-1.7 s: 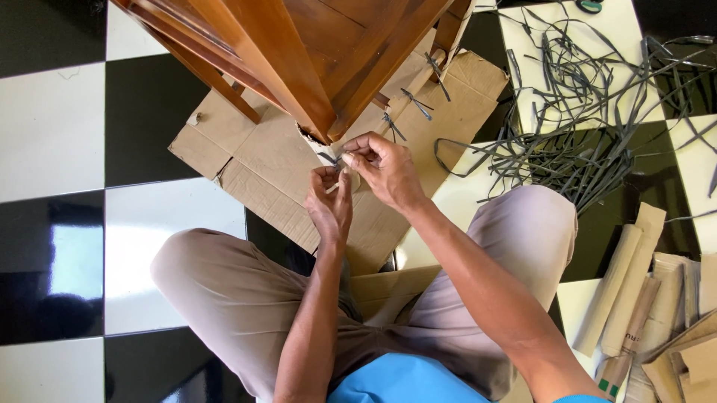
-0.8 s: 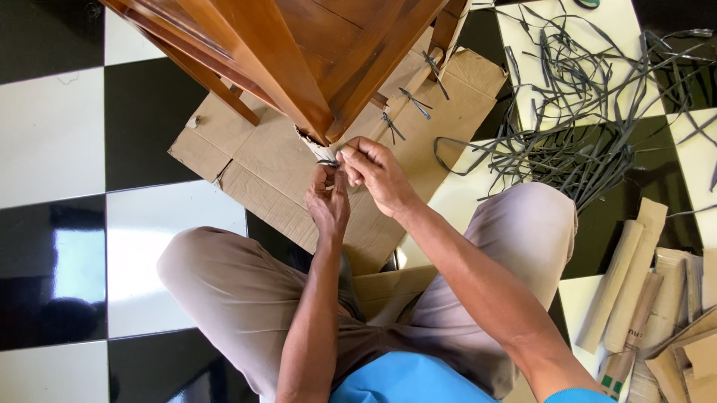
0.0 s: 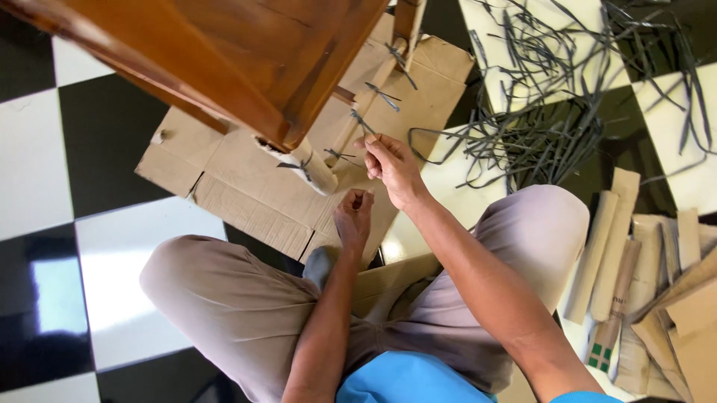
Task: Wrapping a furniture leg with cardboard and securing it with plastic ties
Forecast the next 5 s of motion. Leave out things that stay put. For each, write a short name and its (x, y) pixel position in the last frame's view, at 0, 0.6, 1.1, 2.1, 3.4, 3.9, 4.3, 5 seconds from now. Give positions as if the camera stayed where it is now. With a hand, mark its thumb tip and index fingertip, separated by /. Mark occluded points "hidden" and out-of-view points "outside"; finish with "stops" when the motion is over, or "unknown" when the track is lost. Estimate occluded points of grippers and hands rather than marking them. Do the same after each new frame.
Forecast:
long black plastic tie: hidden hidden hidden hidden hidden (459, 168) (433, 187) (439, 176)
left hand: (370, 193)/(370, 201) (418, 225)/(416, 223) (419, 232)/(418, 232) (416, 229)/(415, 230) stops
right hand: (367, 139)/(355, 144) (435, 183)/(433, 183) (455, 201)/(462, 197) (443, 204)/(446, 198) (471, 179)/(472, 172) (460, 182)/(458, 175) (429, 194)/(427, 191) (483, 194)/(491, 189)

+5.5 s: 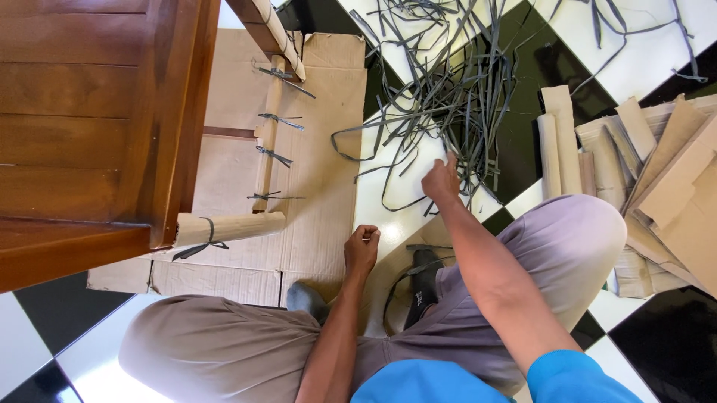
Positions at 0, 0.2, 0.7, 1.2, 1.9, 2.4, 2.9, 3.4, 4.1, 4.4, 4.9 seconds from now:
black plastic tie: hidden hidden (449, 149) (425, 163) (351, 216) (332, 216) (310, 230) (261, 190) (227, 195) (227, 197) (243, 203)
left hand: (378, 233)/(377, 232) (378, 234)/(378, 233) (378, 235)/(378, 234) (378, 233)/(378, 232) (356, 222)/(360, 222) (327, 218)/(328, 217) (305, 228)/(305, 229) (205, 244)/(214, 250) (189, 216)/(200, 205) (195, 226)/(197, 220) (224, 233)/(226, 230)
right hand: (432, 175)/(438, 164) (443, 173)/(447, 161) (440, 172)/(442, 160) (422, 168)/(417, 165) (363, 231)/(362, 226) (371, 238)/(375, 229) (317, 236)/(318, 234) (290, 175)/(292, 175) (227, 197)/(218, 201) (234, 197)/(230, 205) (250, 206)/(252, 208)

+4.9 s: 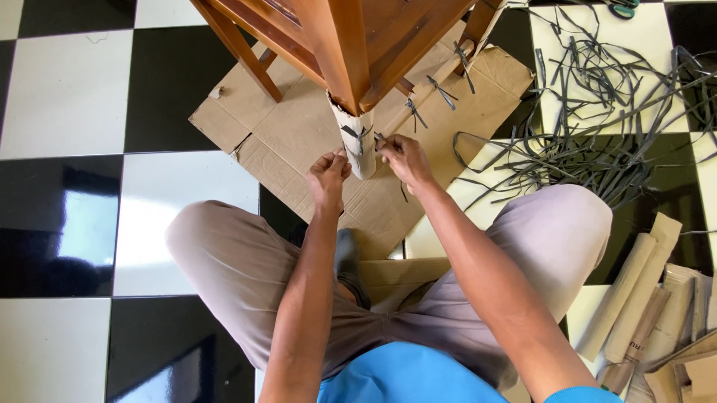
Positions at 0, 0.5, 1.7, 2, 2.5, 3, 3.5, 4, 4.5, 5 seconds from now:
black plastic tie: (374, 141) (359, 172) (366, 171) (366, 171) (365, 169) (366, 170) (362, 167) (356, 167) stops
left hand: (342, 154)/(342, 153) (352, 162)/(349, 161) (365, 168)/(364, 168) (372, 166)/(372, 168) (373, 168)/(374, 172) (366, 175)/(370, 178) (363, 177)/(366, 179) (348, 166)/(351, 172) (335, 160)/(352, 161) (338, 165)/(353, 164)
right hand: (380, 147)/(378, 149) (369, 162)/(367, 163) (376, 171)/(374, 169) (373, 164)/(370, 166) (364, 163)/(363, 164) (370, 168)/(373, 171) (371, 169)/(363, 165) (365, 172)/(364, 174) (358, 176)/(362, 178) (360, 170)/(360, 177)

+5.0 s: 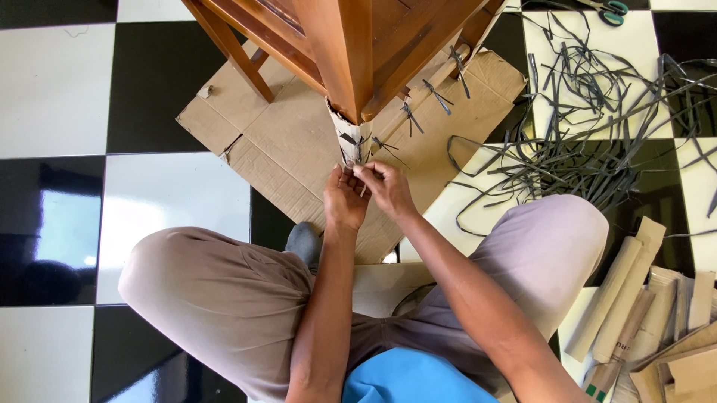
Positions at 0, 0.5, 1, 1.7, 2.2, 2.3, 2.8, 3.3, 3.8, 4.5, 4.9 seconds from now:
black plastic tie: (351, 168) (355, 162) (356, 165) (353, 162) (353, 158) (354, 157) (357, 159) (367, 174) (363, 171) (357, 168) (357, 164)
left hand: (334, 164)/(349, 163) (357, 175)/(359, 161) (355, 178)/(352, 170) (331, 173)/(334, 179) (326, 159)/(329, 167) (327, 157)/(328, 163) (334, 168)/(339, 174) (370, 177)/(370, 182) (363, 191)/(365, 180) (346, 170)/(351, 175) (352, 163)/(353, 167)
right hand: (357, 170)/(357, 177) (362, 170)/(363, 178) (365, 167)/(364, 165) (369, 164)/(368, 161) (372, 155)/(375, 158) (373, 156)/(376, 161) (380, 169)/(382, 173) (380, 181)/(378, 174) (367, 170)/(366, 169) (364, 171)/(362, 169) (361, 171)/(359, 169)

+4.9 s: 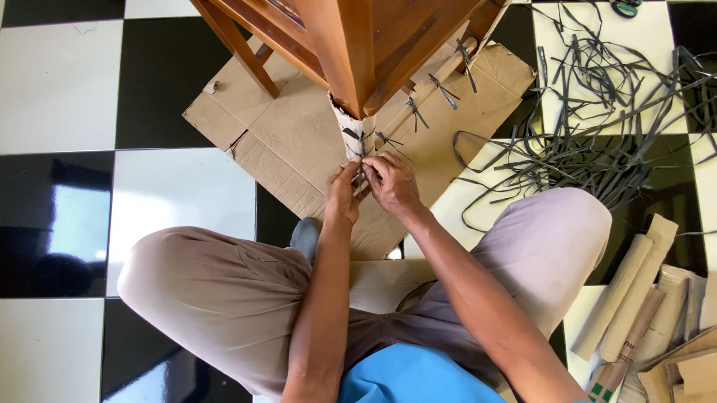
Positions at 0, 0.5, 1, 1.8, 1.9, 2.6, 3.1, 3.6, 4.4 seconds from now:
left hand: (356, 159)/(357, 163) (358, 161)/(357, 161) (356, 165)/(354, 166) (356, 168)/(354, 162) (355, 167)/(354, 160) (358, 166)/(359, 163) (357, 162)/(361, 164) (372, 174)/(372, 175) (420, 218)/(418, 217)
right hand: (365, 166)/(363, 165) (367, 163)/(365, 159) (366, 168)/(360, 164) (368, 167)/(364, 165) (367, 166)/(364, 162) (370, 150)/(367, 156) (369, 145)/(367, 154) (413, 121)/(399, 128) (458, 184)/(457, 182)

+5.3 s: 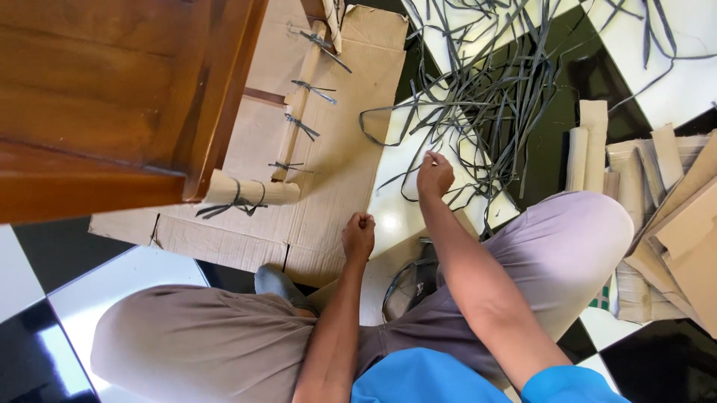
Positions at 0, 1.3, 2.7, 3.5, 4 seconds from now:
black plastic tie: hidden hidden (326, 212) (312, 189) (283, 180)
left hand: (371, 221)/(370, 221) (367, 220)/(365, 215) (318, 206)/(321, 206) (251, 220)/(256, 220) (234, 186)/(248, 177)
right hand: (429, 158)/(427, 153) (419, 167)/(423, 155) (356, 230)/(357, 222) (352, 170)/(353, 175) (277, 183)/(270, 183)

